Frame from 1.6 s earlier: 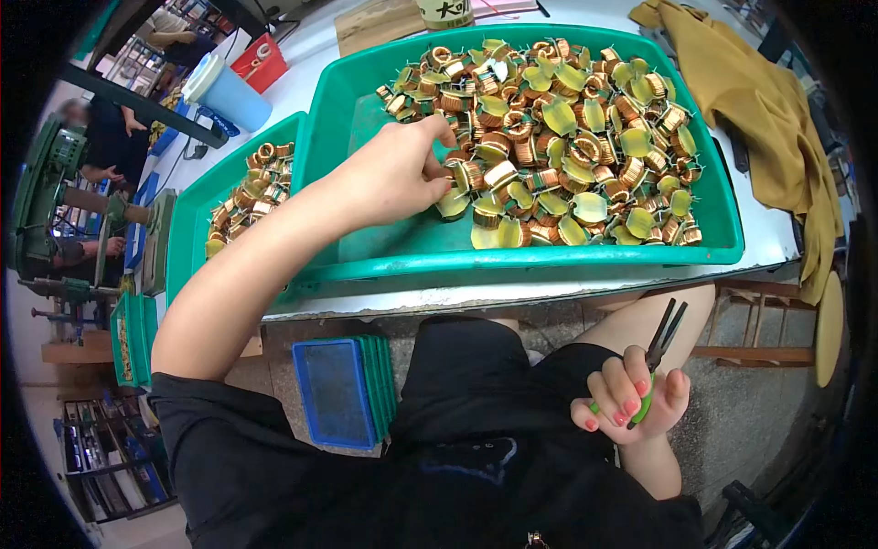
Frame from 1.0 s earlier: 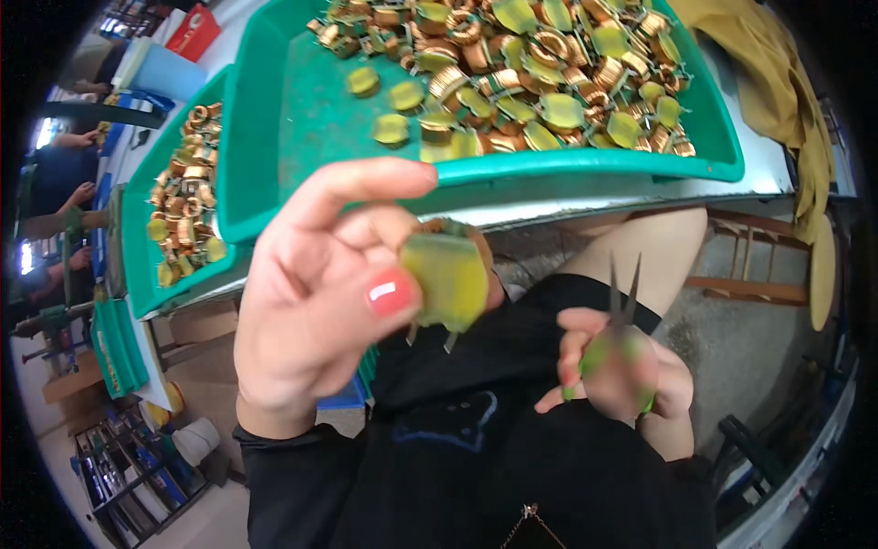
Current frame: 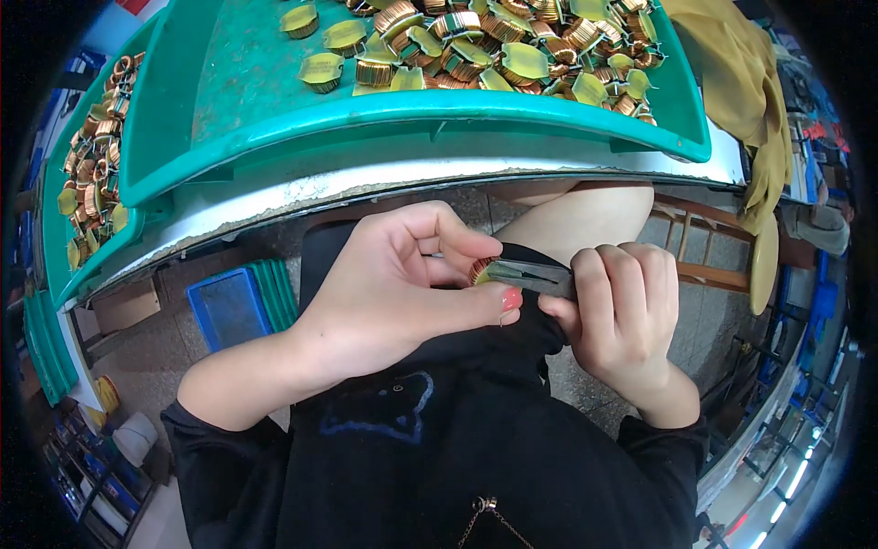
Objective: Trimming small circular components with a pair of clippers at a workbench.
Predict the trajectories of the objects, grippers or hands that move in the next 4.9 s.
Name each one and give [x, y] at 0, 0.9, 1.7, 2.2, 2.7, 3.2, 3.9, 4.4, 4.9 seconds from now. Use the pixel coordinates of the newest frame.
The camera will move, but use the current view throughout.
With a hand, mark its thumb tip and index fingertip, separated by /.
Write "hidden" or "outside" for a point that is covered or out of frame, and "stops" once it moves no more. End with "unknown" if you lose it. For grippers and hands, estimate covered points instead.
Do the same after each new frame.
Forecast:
green-handled pliers: [562, 281] [545, 251] [561, 235] [558, 236] [536, 238] [541, 242] [557, 242] [592, 253] [559, 278]
copper coil with yellow base: [488, 276] [489, 260] [472, 219] [482, 225] [488, 238] [501, 246] [517, 243] [507, 220] [521, 264]
left hand: [497, 308]/[489, 260] [491, 267]/[488, 235] [476, 239]/[480, 188] [484, 251]/[489, 197] [485, 268]/[491, 210] [506, 284]/[503, 209] [514, 286]/[521, 205] [521, 265]/[510, 183] [517, 314]/[522, 238]
right hand: [541, 284]/[580, 251] [537, 257]/[571, 237] [545, 247]/[579, 212] [542, 248]/[574, 217] [527, 253]/[558, 216] [534, 255]/[571, 230] [548, 255]/[581, 232] [569, 270]/[578, 244] [532, 290]/[561, 259]

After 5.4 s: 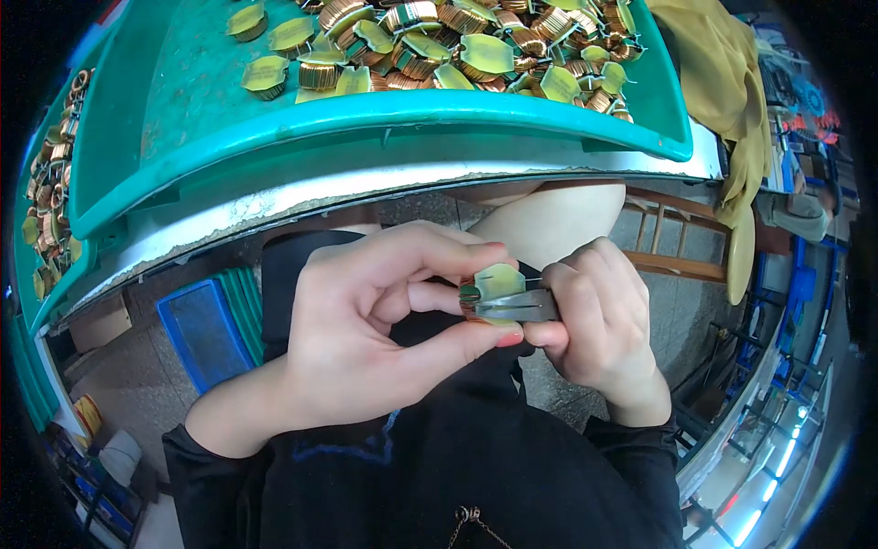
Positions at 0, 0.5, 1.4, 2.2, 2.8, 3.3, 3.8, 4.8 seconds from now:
green-handled pliers: [535, 305] [600, 262] [547, 265] [533, 272] [551, 269] [536, 263] [564, 260] [534, 305]
copper coil with yellow base: [492, 292] [446, 263] [464, 264] [485, 291] [493, 282] [487, 274] [505, 285] [491, 269]
left hand: [481, 345]/[493, 256] [434, 302]/[438, 210] [469, 328]/[414, 230] [472, 365]/[455, 300] [486, 356]/[462, 290] [491, 349]/[468, 282] [501, 352]/[480, 293] [492, 341]/[461, 263]
right hand: [506, 313]/[543, 279] [581, 286]/[569, 269] [522, 289]/[523, 265] [502, 289]/[521, 262] [524, 289]/[529, 267] [506, 280]/[526, 262] [539, 280]/[537, 258] [520, 320]/[513, 282]

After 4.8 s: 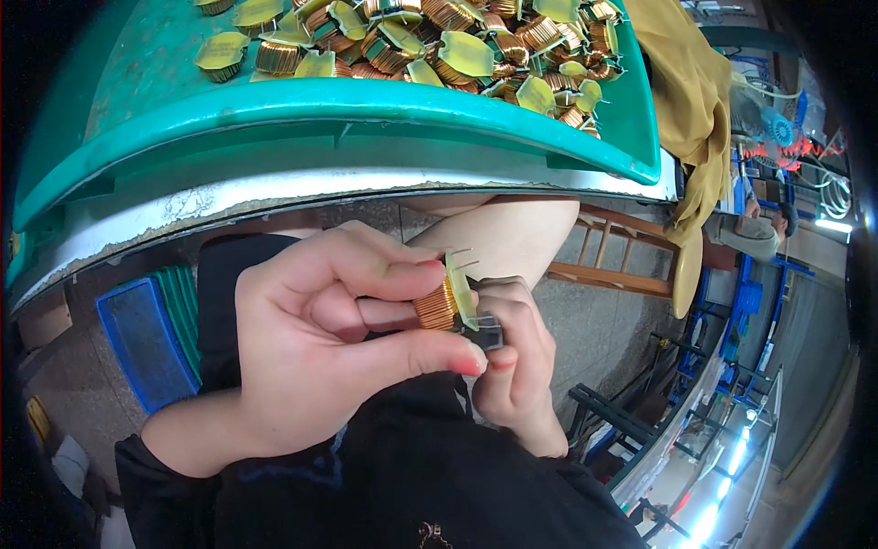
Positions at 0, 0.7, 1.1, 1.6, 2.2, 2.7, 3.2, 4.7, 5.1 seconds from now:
green-handled pliers: [487, 331] [493, 337] [508, 357] [526, 387] [521, 391] [538, 350] [534, 319] [465, 277] [452, 273]
copper coil with yellow base: [446, 296] [455, 316] [469, 336] [489, 362] [486, 364] [503, 385] [507, 361] hidden hidden
left hand: [444, 370]/[416, 291] [446, 390]/[425, 321] [454, 398]/[447, 351] [476, 422]/[471, 406] [473, 426]/[467, 405] [484, 444]/[484, 422] [493, 404]/[488, 373] outside outside
right hand: [473, 348]/[464, 306] [474, 357]/[468, 315] [478, 377]/[485, 328] [507, 414]/[488, 334] [487, 417]/[484, 345] [510, 362]/[494, 303] [503, 342]/[499, 296] [465, 299]/[458, 287] [455, 295]/[452, 281]

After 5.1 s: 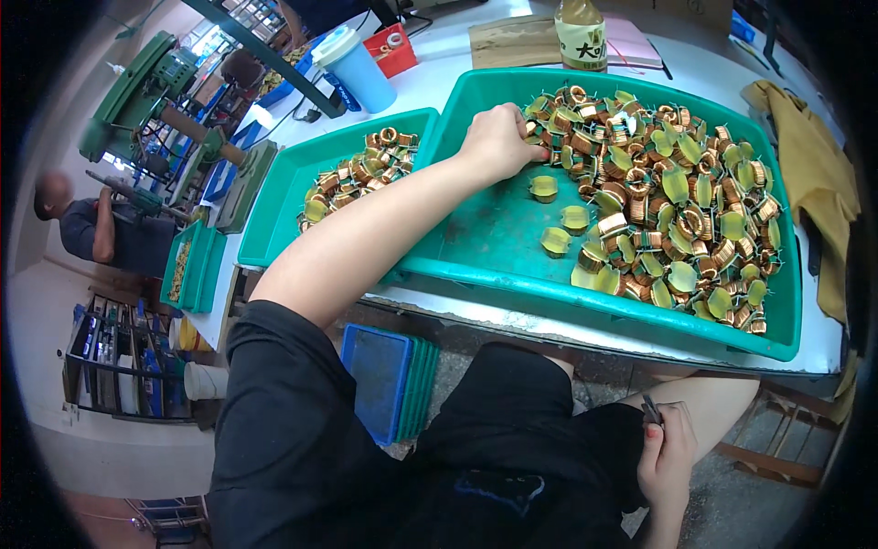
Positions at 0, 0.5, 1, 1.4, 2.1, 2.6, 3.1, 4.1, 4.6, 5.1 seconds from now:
green-handled pliers: [652, 413] [647, 409] [651, 417] [655, 473] [656, 460] [647, 461] [647, 459] [659, 448] [647, 452] [644, 442]
copper coil with yellow base: hidden hidden [494, 145] [613, 431] [617, 440] [615, 455] [617, 454] [625, 432] [625, 443] [620, 433]
copper coil with yellow base: hidden hidden hidden [571, 419] [574, 425] [570, 432] [572, 431] [590, 413] [591, 418] [580, 425]
left hand: [534, 157]/[516, 146] [541, 158]/[521, 153] [505, 170]/[483, 148] [586, 464]/[629, 386] [588, 483]/[622, 423] [583, 495]/[617, 437] [585, 496]/[618, 436] [613, 423]/[632, 412] [610, 432]/[639, 426] [613, 457]/[632, 409]
right hand: [648, 429]/[649, 420] [644, 426]/[645, 416] [651, 432]/[650, 426] [642, 503]/[629, 461] [634, 467]/[652, 453] [628, 466]/[646, 452] [628, 466]/[647, 453] [643, 449]/[658, 433] [627, 455]/[647, 436] [623, 448]/[645, 438]

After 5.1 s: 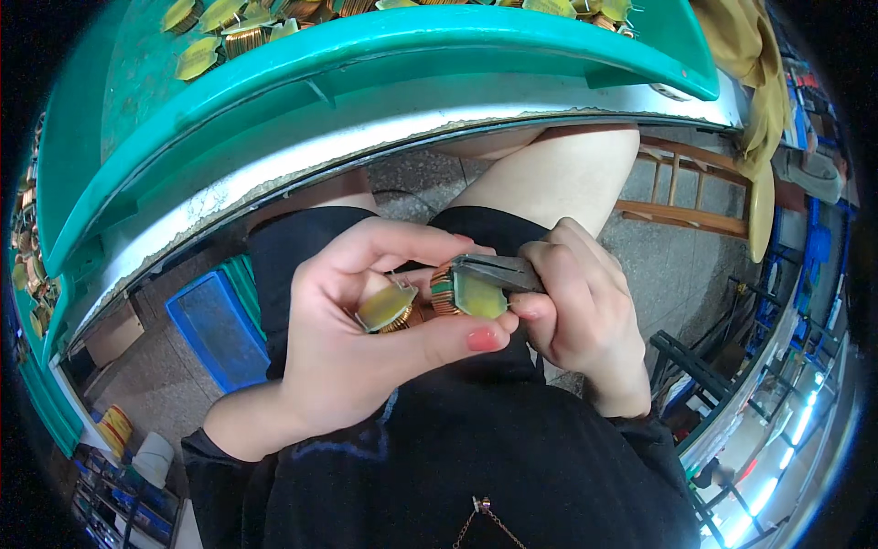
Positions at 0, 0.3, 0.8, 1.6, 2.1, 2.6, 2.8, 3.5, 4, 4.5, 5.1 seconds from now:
green-handled pliers: [519, 274] [525, 269] [546, 270] [548, 299] [570, 255] [583, 243] [572, 258] [562, 270] [568, 252] [616, 242] [581, 251]
copper coil with yellow base: [468, 288] [473, 282] [466, 262] [495, 285] [481, 281] [502, 296] [503, 299] [506, 319] [506, 285] [520, 259] [520, 286]
copper coil with yellow base: [388, 309] [389, 309] [372, 289] [399, 301] [388, 289] hidden hidden hidden [405, 305] [424, 287] [416, 305]
left hand: [478, 335]/[468, 237] [475, 338]/[460, 242] [473, 337]/[441, 220] [482, 351]/[478, 247] [477, 310]/[489, 224] [458, 267]/[510, 261] [461, 263]/[512, 264] [462, 275]/[497, 288] [514, 363]/[499, 225] [519, 333]/[503, 227] [520, 363]/[499, 269]
right hand: [488, 299]/[516, 265] [498, 282]/[521, 252] [527, 293]/[532, 253] [513, 315]/[538, 269] [564, 263]/[554, 237] [563, 269]/[562, 252] [558, 275]/[560, 259] [537, 288]/[553, 259] [543, 265]/[564, 243] [599, 247]/[576, 237] [542, 279]/[555, 243]

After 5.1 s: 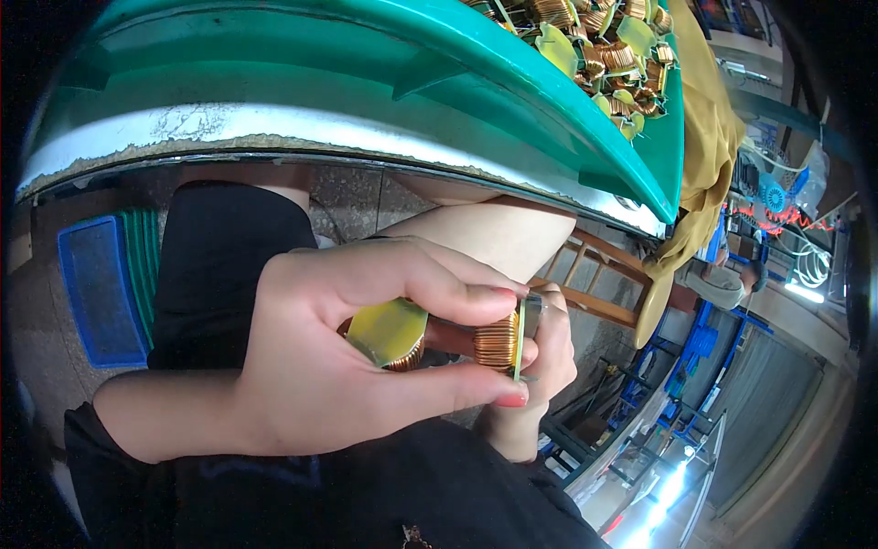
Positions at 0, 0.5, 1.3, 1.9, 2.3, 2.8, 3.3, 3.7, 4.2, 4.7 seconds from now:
green-handled pliers: [531, 316] [558, 315] [557, 323] [588, 327] [542, 374] [543, 397] [559, 416] [554, 422] [564, 371] [538, 310]
copper coil with yellow base: [501, 338] [522, 342] [525, 348] [520, 338] [510, 336] [513, 362] [533, 394] [530, 397] [542, 420] [530, 363]
copper coil with yellow base: [387, 335] [406, 338] [409, 348] [408, 336] [391, 332] [391, 365] [407, 412] [410, 414] [423, 384] [435, 356]
left hand: [474, 407]/[501, 320] [486, 398]/[517, 321] [497, 399]/[524, 323] [491, 408]/[514, 320] [488, 417]/[505, 325] [491, 415]/[500, 351] [507, 427]/[513, 390] [503, 424]/[504, 390] [515, 446]/[536, 416] [513, 395]/[515, 352]
right hand: [498, 333]/[500, 302] [534, 335]/[506, 301] [533, 335]/[507, 294] [596, 345]/[534, 310] [507, 369]/[488, 321] [504, 380]/[498, 346] [532, 420]/[506, 346] [512, 420]/[499, 352] [522, 388]/[504, 322] [509, 326]/[503, 298]

